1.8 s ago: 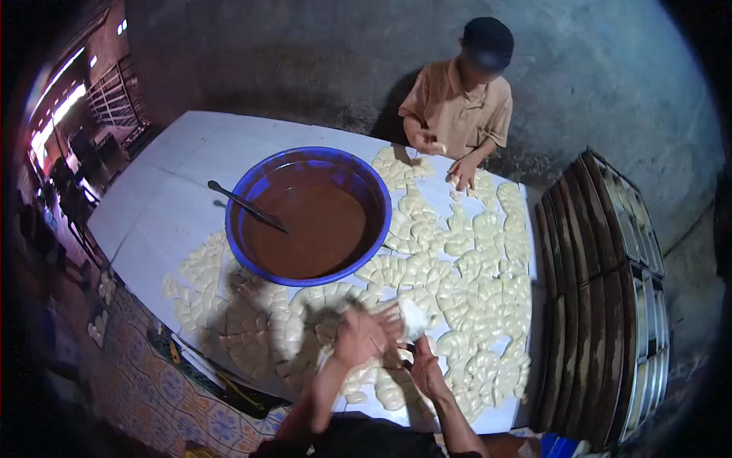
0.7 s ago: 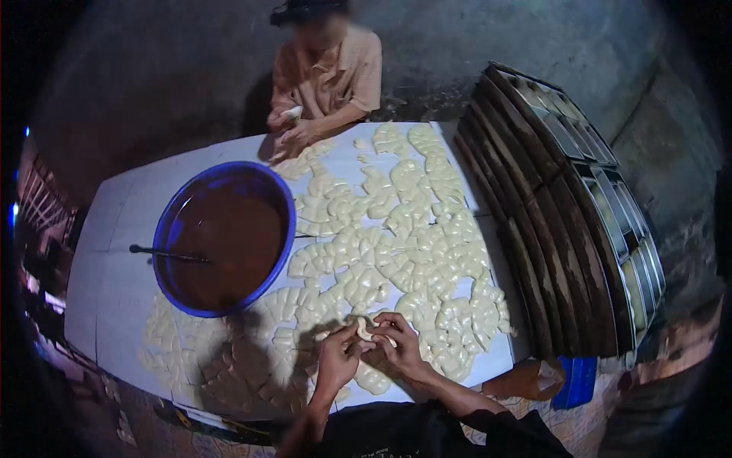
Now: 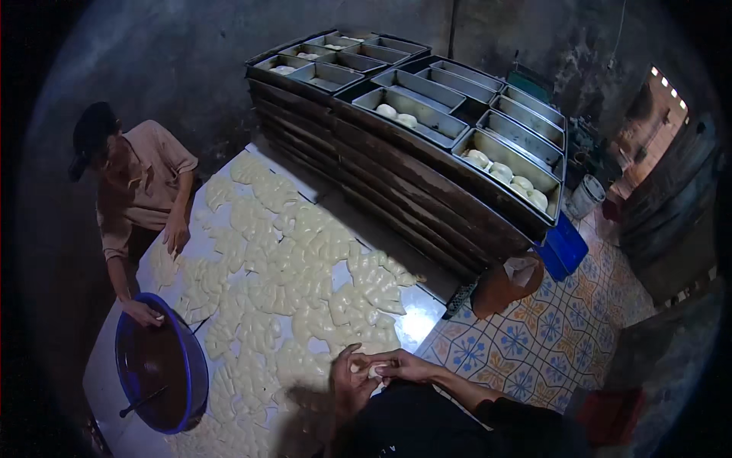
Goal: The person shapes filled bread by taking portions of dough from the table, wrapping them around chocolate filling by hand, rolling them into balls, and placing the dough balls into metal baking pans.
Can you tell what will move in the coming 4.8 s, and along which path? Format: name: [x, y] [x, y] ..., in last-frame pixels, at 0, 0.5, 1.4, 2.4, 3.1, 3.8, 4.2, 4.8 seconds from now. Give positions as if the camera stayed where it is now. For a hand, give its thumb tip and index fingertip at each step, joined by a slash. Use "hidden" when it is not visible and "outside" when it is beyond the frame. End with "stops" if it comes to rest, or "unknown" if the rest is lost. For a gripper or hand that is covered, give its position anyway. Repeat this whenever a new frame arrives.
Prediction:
pale filled dough piece: [375, 371] [409, 325] stops
pale filled dough piece: hidden hidden [339, 357] [199, 339] [202, 383] [333, 371] [352, 355] [375, 349]
left hand: [379, 374]/[361, 345] [326, 347]/[333, 337] [330, 365]/[302, 324] [171, 343]/[184, 332] [169, 357]/[193, 368] [317, 370]/[316, 360] [344, 352]/[350, 353] [393, 351]/[382, 335]
right hand: [376, 370]/[364, 361] [424, 282]/[420, 270] [344, 366]/[326, 352] [308, 375]/[291, 328] [294, 364]/[283, 345] [338, 376]/[324, 369] [352, 351]/[346, 346] [388, 352]/[367, 337]

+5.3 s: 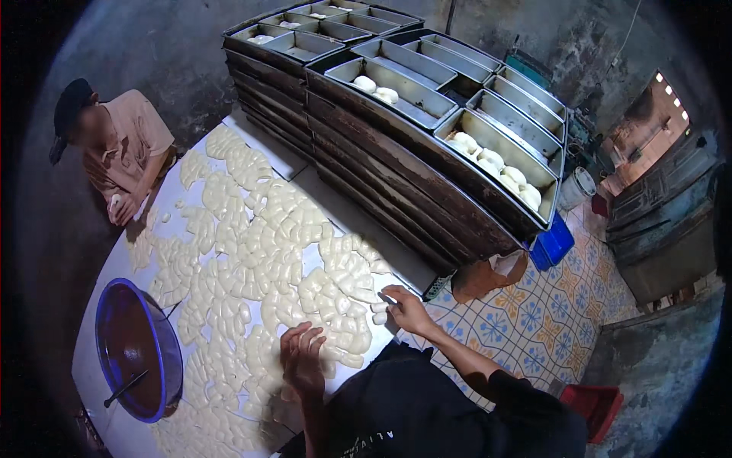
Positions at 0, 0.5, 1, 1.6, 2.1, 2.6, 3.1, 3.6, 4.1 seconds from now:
pale filled dough piece: [379, 307] [391, 293] [394, 100] [412, 106] stops
pale filled dough piece: [380, 318] [391, 300] [391, 108] [404, 111] stops
pale filled dough piece: hidden hidden hidden hidden [410, 323] [334, 349] [266, 374] [186, 356] hidden
left hand: [294, 346]/[299, 323] [313, 343]/[315, 336] [303, 319]/[306, 315] [320, 307]/[324, 293] [366, 294]/[363, 268] [323, 345]/[308, 329] [272, 371]/[267, 368] [185, 381]/[196, 358] [157, 351]/[177, 363]
right hand: [390, 305]/[383, 289] [390, 306]/[378, 278] [393, 86]/[404, 90] [399, 276]/[404, 269] [407, 323]/[412, 311] [350, 337]/[330, 323] [269, 361]/[264, 357] [231, 367]/[230, 343] [226, 353]/[225, 340]

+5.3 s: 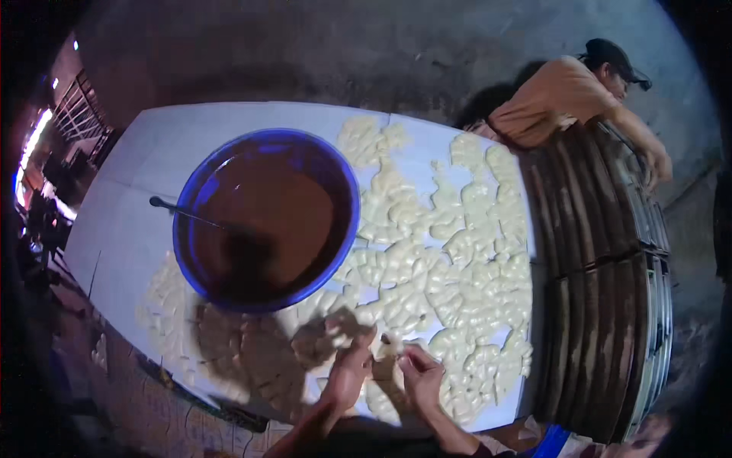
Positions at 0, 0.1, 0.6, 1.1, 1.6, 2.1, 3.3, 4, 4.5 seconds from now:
pale filled dough piece: [387, 347] [400, 363] [447, 423] [478, 424] [494, 411] stops
pale filled dough piece: hidden hidden hidden hidden hidden [529, 434] outside [513, 403] [533, 419]
left hand: [364, 337]/[372, 324] [401, 373]/[393, 341] [445, 419]/[440, 416] [452, 421]/[457, 406] [498, 389]/[520, 365] [500, 371]/[521, 360] [497, 327]/[498, 328] [509, 415]/[501, 429] [430, 417]/[433, 427]
right hand: [397, 353]/[398, 346] [398, 383]/[401, 366] [450, 427]/[452, 421] [472, 431]/[484, 413] [513, 361]/[520, 356] [526, 439]/[534, 439] outside [523, 389]/[519, 388] [535, 409]/[534, 410]

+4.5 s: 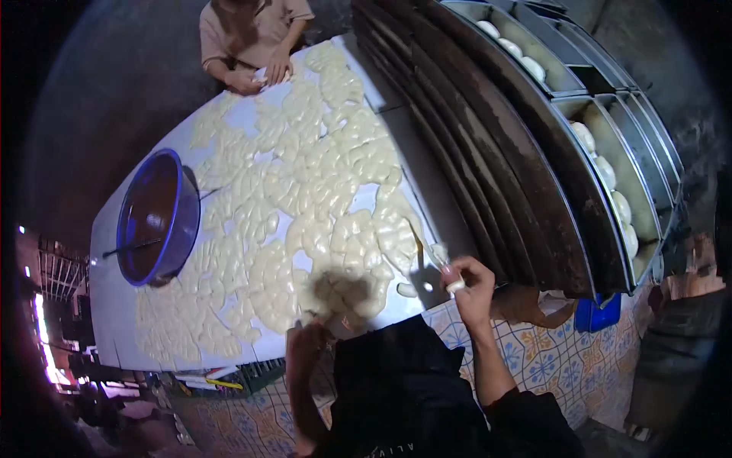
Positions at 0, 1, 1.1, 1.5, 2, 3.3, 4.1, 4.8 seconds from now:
pale filled dough piece: [454, 283] [436, 234] [449, 232] [467, 231] [465, 226] [286, 282] [239, 269] [221, 279]
left hand: [299, 312]/[319, 327] [296, 344]/[292, 339] [294, 339]/[289, 332] [302, 332]/[297, 323] [309, 315]/[308, 299] [272, 281]/[279, 268] [239, 272]/[239, 264] [229, 277]/[228, 278]
right hand: [445, 268]/[447, 269] [437, 231]/[433, 225] [448, 229]/[447, 222] [460, 224]/[463, 215] [465, 228]/[480, 203] [288, 287]/[279, 278] [236, 266]/[240, 262] [207, 283]/[211, 265]

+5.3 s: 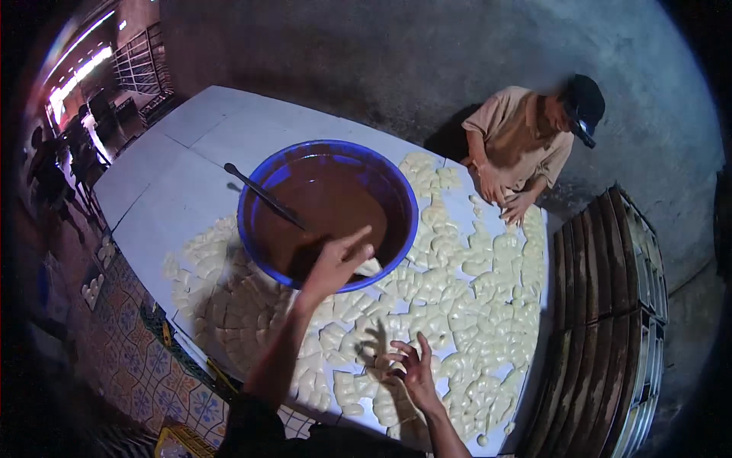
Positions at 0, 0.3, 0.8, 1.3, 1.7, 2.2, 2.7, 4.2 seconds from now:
pale filled dough piece: [367, 267] [335, 277] [403, 353] [417, 378] [420, 378] [415, 388] [431, 435] hidden
left hand: [369, 243]/[365, 219] [361, 248]/[355, 248] [394, 322]/[388, 300] [411, 373]/[402, 332] [421, 385]/[423, 368] [414, 378]/[411, 365] [426, 432]/[444, 401] [494, 433]/[508, 415]
right hand: [411, 373]/[422, 329] [402, 372]/[410, 338] [405, 352]/[394, 348] [416, 383]/[418, 377] [427, 379]/[427, 374] [424, 386]/[424, 376] [438, 434]/[447, 414] unknown

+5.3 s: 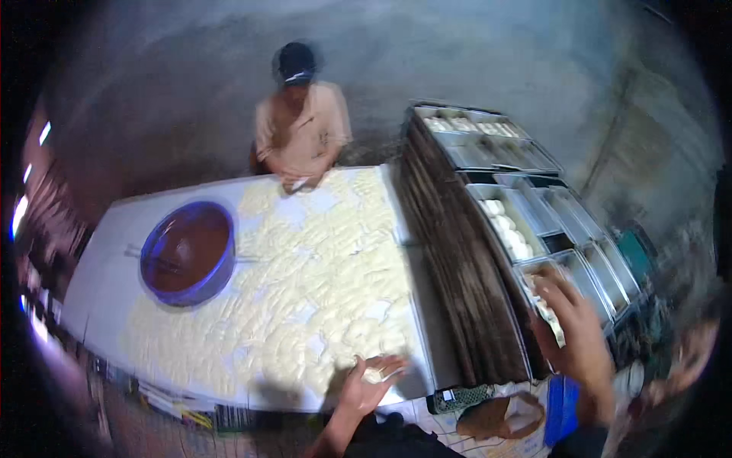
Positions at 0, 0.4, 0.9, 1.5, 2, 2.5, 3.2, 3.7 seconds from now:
pale filled dough piece: [375, 373] [342, 359] [277, 329] hidden hidden [256, 314] [290, 373] [404, 383]
left hand: [355, 351]/[387, 350] [312, 339]/[332, 322] [279, 335]/[280, 331] [215, 265]/[218, 266] [212, 272]/[212, 259] [231, 297]/[248, 301] [296, 370]/[296, 368] [322, 396]/[324, 380]
right hand: [527, 319]/[531, 286] [340, 362]/[336, 346] [270, 317]/[273, 312] [255, 302]/[278, 286] [257, 310]/[262, 294] [271, 321]/[266, 320] [297, 370]/[297, 360] [399, 389]/[407, 375]

